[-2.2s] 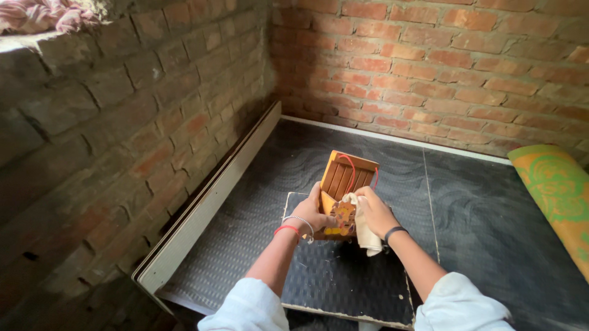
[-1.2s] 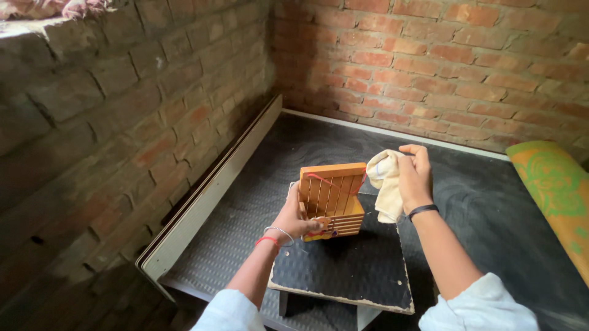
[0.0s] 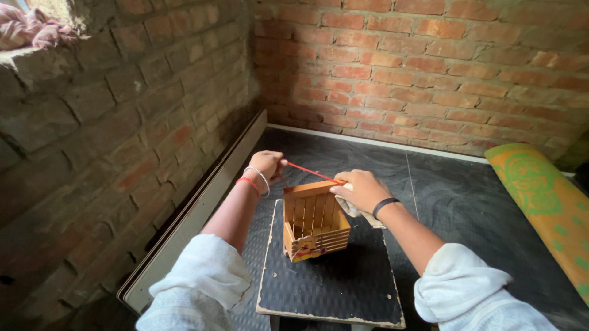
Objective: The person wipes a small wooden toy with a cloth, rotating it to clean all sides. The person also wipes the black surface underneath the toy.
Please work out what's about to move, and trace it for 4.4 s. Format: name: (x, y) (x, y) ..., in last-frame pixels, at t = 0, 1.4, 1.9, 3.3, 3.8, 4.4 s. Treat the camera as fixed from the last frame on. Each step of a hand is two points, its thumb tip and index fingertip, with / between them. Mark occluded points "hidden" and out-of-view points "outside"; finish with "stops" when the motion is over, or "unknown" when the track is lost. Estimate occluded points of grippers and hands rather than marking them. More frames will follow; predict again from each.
cream wiping cloth: (359, 208) (341, 208) (322, 205) (358, 202) (339, 199) (346, 222)
left hand: (282, 153)/(285, 158) (309, 206)/(303, 197) (307, 203)/(303, 195) (299, 196)/(296, 195) (318, 192)/(322, 189) (303, 198)/(301, 191)
right hand: (334, 189)/(337, 182) (325, 185)/(324, 178) (311, 192)/(309, 185) (348, 173)/(348, 167) (329, 177)/(328, 172) (347, 190)/(345, 185)

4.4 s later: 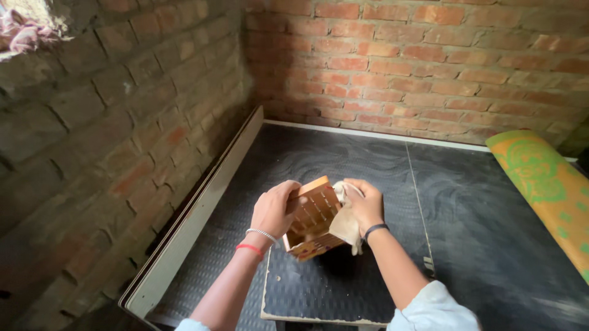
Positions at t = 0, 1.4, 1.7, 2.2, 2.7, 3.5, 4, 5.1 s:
small slatted wooden holder with red cord: (313, 219) (319, 235) (321, 230) (314, 231) (319, 226) (321, 231) (327, 227) (321, 227)
cream wiping cloth: (346, 221) (354, 231) (319, 237) (325, 228) (313, 238) (359, 236) (313, 243) (356, 232)
left hand: (300, 200)/(298, 192) (291, 236)/(285, 229) (288, 235)/(280, 227) (287, 238)/(283, 230) (286, 229)/(280, 221) (293, 229)/(287, 223) (294, 228)/(287, 221) (300, 219)/(294, 210)
right hand: (346, 188)/(343, 183) (332, 203)/(333, 203) (301, 211)/(299, 213) (308, 210)/(308, 211) (294, 208)/(292, 208) (350, 201)/(346, 200) (296, 210)/(294, 207) (344, 199)/(343, 195)

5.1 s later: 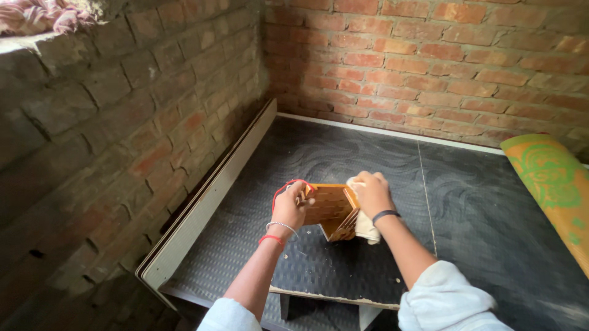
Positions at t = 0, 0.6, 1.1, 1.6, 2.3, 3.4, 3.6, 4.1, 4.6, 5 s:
small slatted wooden holder with red cord: (331, 209) (328, 214) (328, 216) (332, 212) (331, 213) (339, 190) (327, 190) (337, 195) (328, 198) (334, 193)
cream wiping cloth: (364, 216) (366, 218) (360, 214) (365, 211) (360, 212) (370, 183) (350, 186) (327, 198) (344, 201) (331, 203)
left hand: (312, 201)/(307, 191) (302, 201)/(288, 191) (329, 203)/(310, 181) (333, 196)/(324, 193) (333, 196)/(325, 192) (337, 210)/(316, 186) (325, 217)/(305, 192) (318, 185)/(316, 174) (317, 186)/(314, 178) (312, 184)/(306, 177)
right hand: (356, 184)/(354, 181) (355, 185)/(354, 184) (347, 186)/(346, 185) (353, 182)/(354, 181) (346, 185)/(345, 184) (362, 151)/(359, 149) (336, 153)/(336, 149) (313, 173)/(312, 168) (332, 166)/(332, 165) (318, 169)/(320, 169)

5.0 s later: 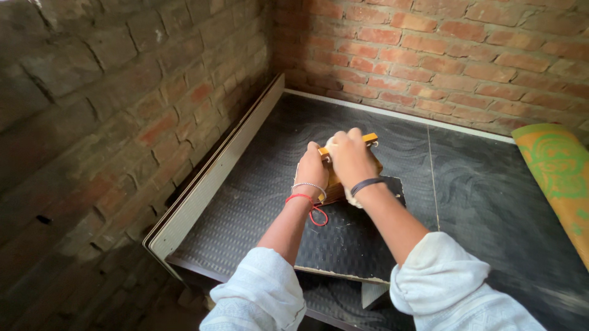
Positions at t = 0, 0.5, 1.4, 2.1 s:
small slatted wooden holder with red cord: (346, 169) (346, 168) (348, 169) (335, 150)
cream wiping cloth: (344, 179) (339, 179) (371, 171) (383, 188)
left hand: (324, 160)/(318, 151) (322, 161)/(316, 154) (339, 151)/(342, 145) (306, 141)/(302, 134)
right hand: (333, 144)/(335, 144) (327, 148)/(326, 145) (363, 140)/(361, 134) (386, 155)/(388, 155)

